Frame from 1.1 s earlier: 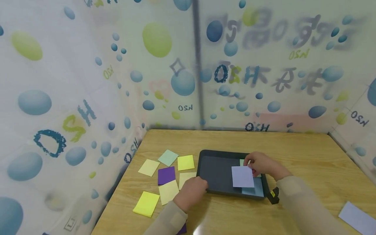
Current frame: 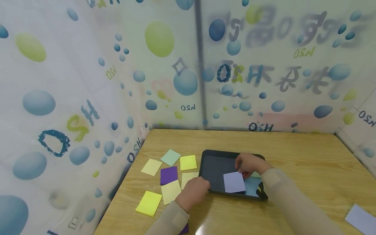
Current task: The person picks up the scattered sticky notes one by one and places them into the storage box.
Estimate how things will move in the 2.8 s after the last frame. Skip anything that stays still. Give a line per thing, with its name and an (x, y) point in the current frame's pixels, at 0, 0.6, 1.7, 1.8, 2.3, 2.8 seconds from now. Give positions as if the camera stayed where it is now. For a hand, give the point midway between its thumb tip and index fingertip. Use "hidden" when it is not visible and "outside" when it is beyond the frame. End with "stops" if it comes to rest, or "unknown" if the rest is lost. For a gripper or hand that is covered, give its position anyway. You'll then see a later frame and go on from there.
right hand: (236, 172) (238, 177) (239, 176) (239, 176) (246, 175) (253, 176)

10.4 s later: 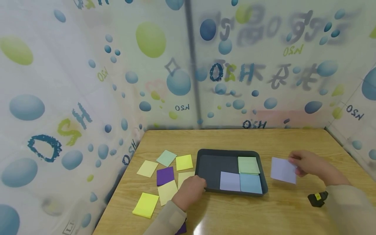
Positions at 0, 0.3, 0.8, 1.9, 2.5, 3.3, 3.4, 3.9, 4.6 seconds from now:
lavender sticky note pad: (284, 170) (276, 169) (263, 170) (238, 174) (228, 179) stops
right hand: (287, 162) (277, 160) (263, 161) (239, 165) (230, 171) (233, 175) (233, 175) (232, 175) (235, 172)

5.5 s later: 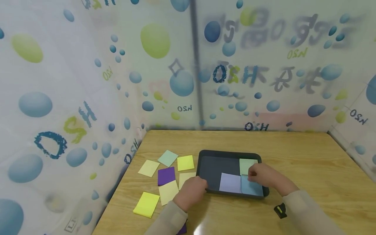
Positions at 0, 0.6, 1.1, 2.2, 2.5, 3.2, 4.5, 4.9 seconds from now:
left hand: (202, 192) (202, 191) (202, 191) (201, 193) (199, 184) (190, 179) (188, 172) (188, 167)
right hand: (246, 180) (253, 195) (256, 200) stops

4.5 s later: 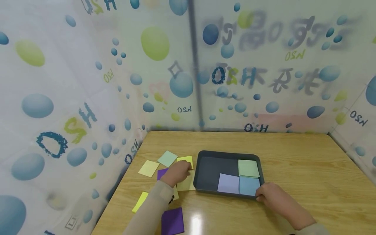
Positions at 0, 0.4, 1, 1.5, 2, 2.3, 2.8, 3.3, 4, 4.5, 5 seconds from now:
pale yellow sticky note pad: (186, 181) (187, 174) (195, 165) (205, 170) (208, 172) (208, 175) (209, 179) stops
left hand: (187, 173) (187, 167) (193, 157) (206, 163) (208, 165) (210, 168) (210, 172) (210, 175) (208, 173) (209, 172) (211, 168)

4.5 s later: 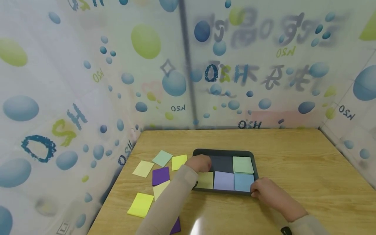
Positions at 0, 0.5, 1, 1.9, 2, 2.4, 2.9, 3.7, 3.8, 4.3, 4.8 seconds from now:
pale yellow sticky note pad: (160, 189) (160, 189) (160, 189) (160, 189) (160, 189) (160, 189) (162, 192) (162, 192) (162, 191) (166, 184) (171, 178)
left hand: (204, 170) (206, 166) (203, 168) (181, 176) (177, 177) (167, 184) (163, 187) (162, 184) (162, 183) (167, 177) (172, 170)

